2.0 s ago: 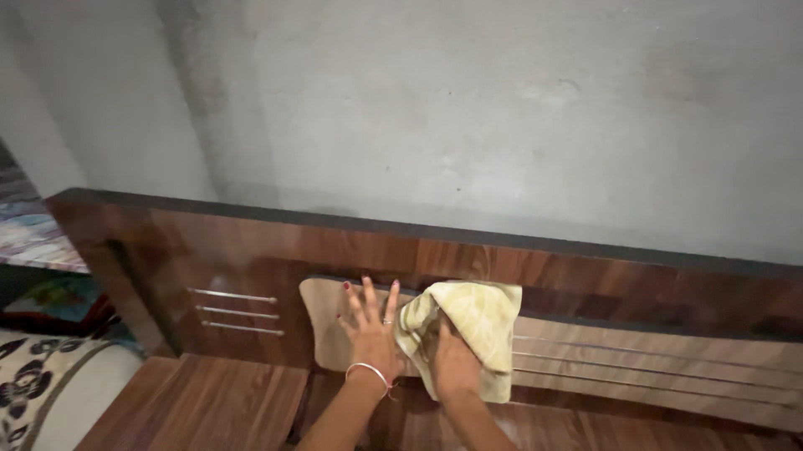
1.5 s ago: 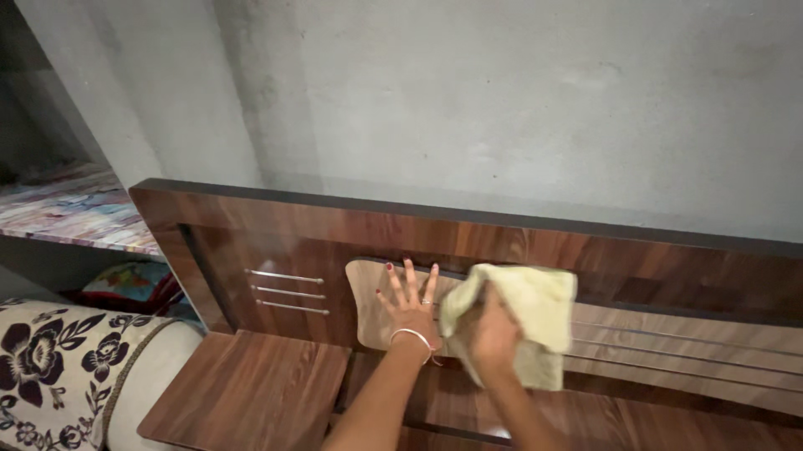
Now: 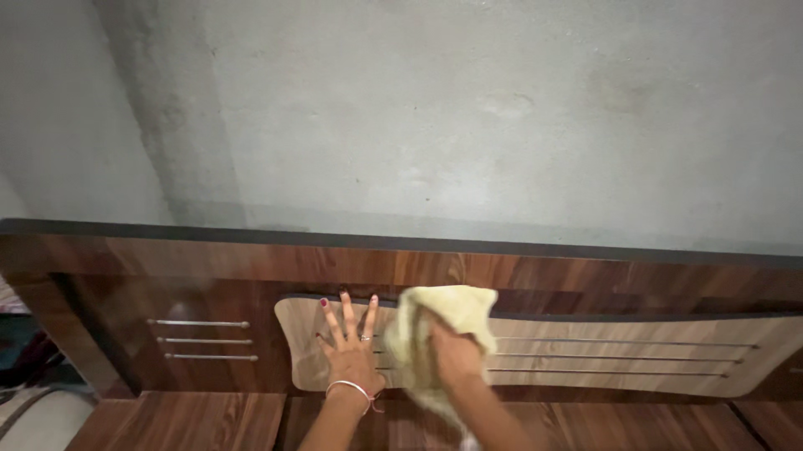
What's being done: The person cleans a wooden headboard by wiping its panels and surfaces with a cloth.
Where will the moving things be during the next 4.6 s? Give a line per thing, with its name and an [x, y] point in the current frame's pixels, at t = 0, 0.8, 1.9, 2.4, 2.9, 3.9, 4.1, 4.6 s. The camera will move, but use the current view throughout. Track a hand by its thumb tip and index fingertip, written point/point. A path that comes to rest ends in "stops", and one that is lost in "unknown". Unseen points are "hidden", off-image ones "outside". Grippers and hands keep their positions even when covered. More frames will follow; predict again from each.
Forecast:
pale yellow cloth: [439, 345] [502, 340] [419, 333] [596, 342] [524, 338] [555, 344] [639, 353] [642, 337]
left hand: [378, 376]/[373, 295] [380, 380]/[374, 296] [368, 385]/[373, 298] [351, 368]/[367, 300] [436, 336]/[422, 288] [519, 369]/[528, 308] [514, 370]/[532, 309] [517, 371]/[519, 308]
right hand: [449, 348]/[432, 312] [472, 330]/[459, 306] [415, 332]/[412, 304] [569, 323]/[569, 306] [542, 325]/[537, 309] [583, 363]/[564, 336] [652, 350]/[643, 336] [642, 324]/[633, 320]

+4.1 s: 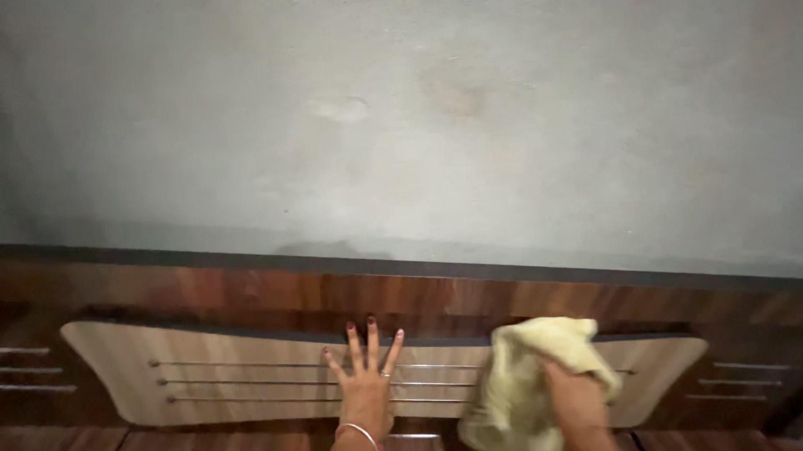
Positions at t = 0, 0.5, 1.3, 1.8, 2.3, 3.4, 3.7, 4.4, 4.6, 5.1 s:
pale yellow cloth: [537, 378] [537, 361] [531, 356] [366, 356] [453, 355] [422, 397] [353, 390] [312, 331] [342, 336] [336, 326]
left hand: [376, 397]/[400, 329] [380, 398]/[388, 328] [310, 361]/[314, 333] [291, 373]/[301, 331] [295, 385]/[298, 335] [317, 392]/[307, 335] [352, 386]/[296, 332] [328, 273]/[315, 244] [352, 270]/[353, 256] [356, 344]/[372, 262]
right hand: [548, 376]/[544, 360] [537, 348]/[531, 342] [475, 340]/[471, 320] [396, 351]/[379, 329] [416, 353]/[418, 330] [413, 403]/[413, 377] [385, 356]/[395, 348] [398, 380]/[397, 333] [398, 389]/[398, 341] [408, 367]/[411, 332]

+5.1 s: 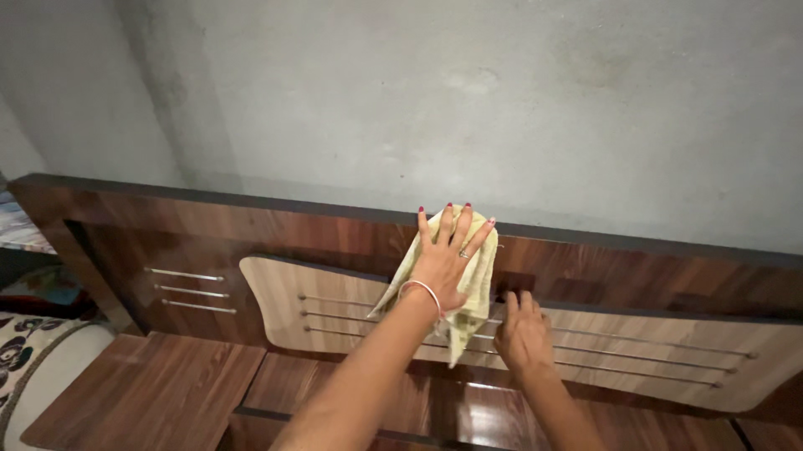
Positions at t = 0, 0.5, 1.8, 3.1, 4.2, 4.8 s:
pale yellow cloth: [449, 278] [446, 279] [494, 344] [500, 329] [468, 334] [557, 346]
left hand: [466, 296]/[488, 220] [453, 286]/[489, 219] [451, 343]/[447, 292] [446, 355]/[452, 292] [455, 348]/[443, 295] [456, 313]/[441, 293]
right hand: [507, 325]/[511, 293] [490, 270]/[525, 216] [535, 314]/[570, 310] [522, 341]/[502, 301] [467, 326]/[462, 298] [528, 332]/[524, 311]

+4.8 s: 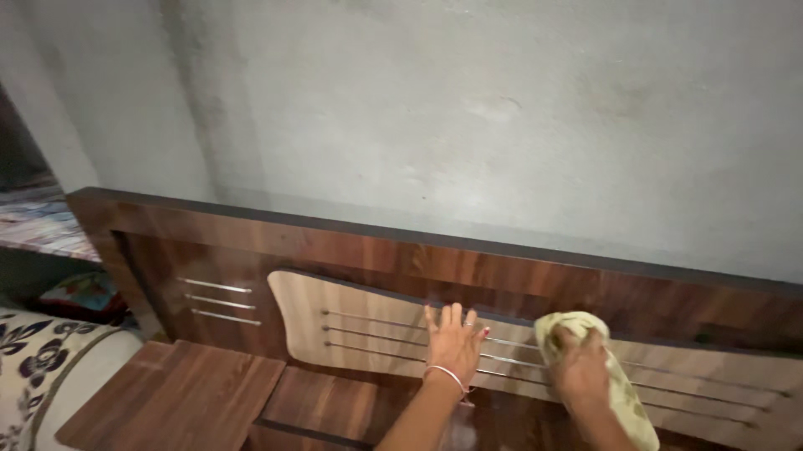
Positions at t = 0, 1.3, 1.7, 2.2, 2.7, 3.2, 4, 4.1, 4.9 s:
pale yellow cloth: [590, 368] [520, 365] [573, 367] [572, 376] [481, 357] [632, 381] [605, 374] [539, 364] [519, 357]
left hand: [486, 329]/[470, 309] [469, 349]/[471, 310] [472, 358]/[469, 307] [470, 354]/[470, 307] [460, 344]/[464, 305] [467, 354]/[467, 306] [455, 354]/[464, 309] [454, 353]/[463, 310] [463, 354]/[468, 309]
right hand: [559, 352]/[555, 331] [575, 350]/[554, 318] [530, 338]/[531, 331] [618, 370]/[604, 328] [500, 349]/[494, 311] [587, 354]/[583, 329] [564, 356]/[569, 326] [501, 357]/[507, 321] [498, 351]/[494, 321]

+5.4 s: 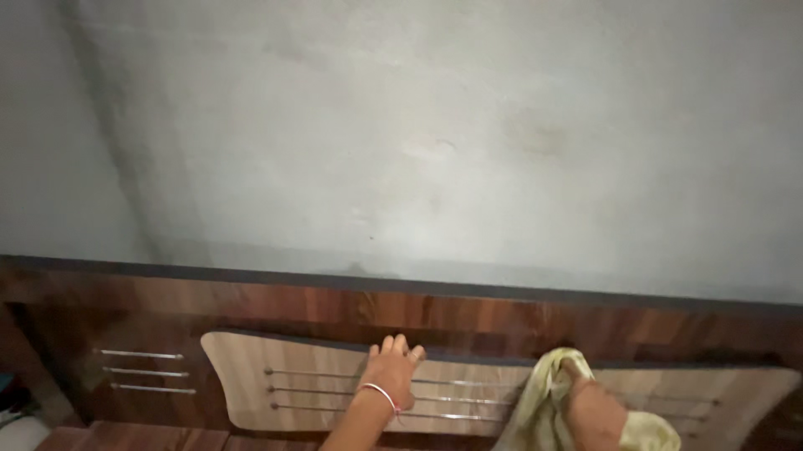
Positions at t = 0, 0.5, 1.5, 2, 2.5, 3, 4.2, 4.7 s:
pale yellow cloth: [567, 408] [424, 385] [527, 401] [428, 403] [599, 393] [437, 392] [532, 390] [442, 390]
left hand: [400, 400]/[416, 357] [401, 394]/[409, 344] [406, 389]/[417, 346] [417, 389]/[402, 348] [440, 390]/[420, 340] [428, 384]/[403, 340] [414, 394]/[397, 348] [432, 393]/[432, 344]
right hand: [552, 383]/[547, 361] [481, 372]/[462, 340] [582, 392]/[580, 370] [442, 385]/[439, 349] [579, 380]/[579, 363] [477, 380]/[460, 344] [563, 382]/[545, 349] [487, 376]/[471, 344]

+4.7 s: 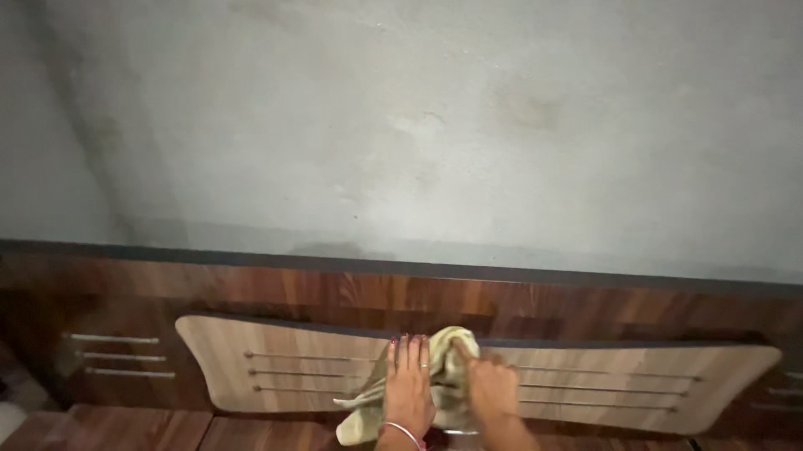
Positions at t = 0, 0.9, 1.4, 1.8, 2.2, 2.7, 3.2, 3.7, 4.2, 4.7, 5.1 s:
pale yellow cloth: [433, 382] [534, 393] [630, 388] [674, 385] [533, 404] [467, 412] outside outside outside outside outside
left hand: [423, 386]/[422, 337] [433, 376]/[427, 336] [490, 373]/[483, 329] [500, 385]/[489, 338] [528, 436]/[491, 377] [386, 359]/[386, 379] [364, 438]/[356, 438] outside outside outside outside
right hand: [479, 367]/[462, 336] [622, 392]/[607, 346] [679, 353]/[680, 361] [681, 382]/[696, 334] [556, 404]/[541, 355] [558, 409]/[550, 374] outside/[542, 428] outside outside outside outside/[472, 446]

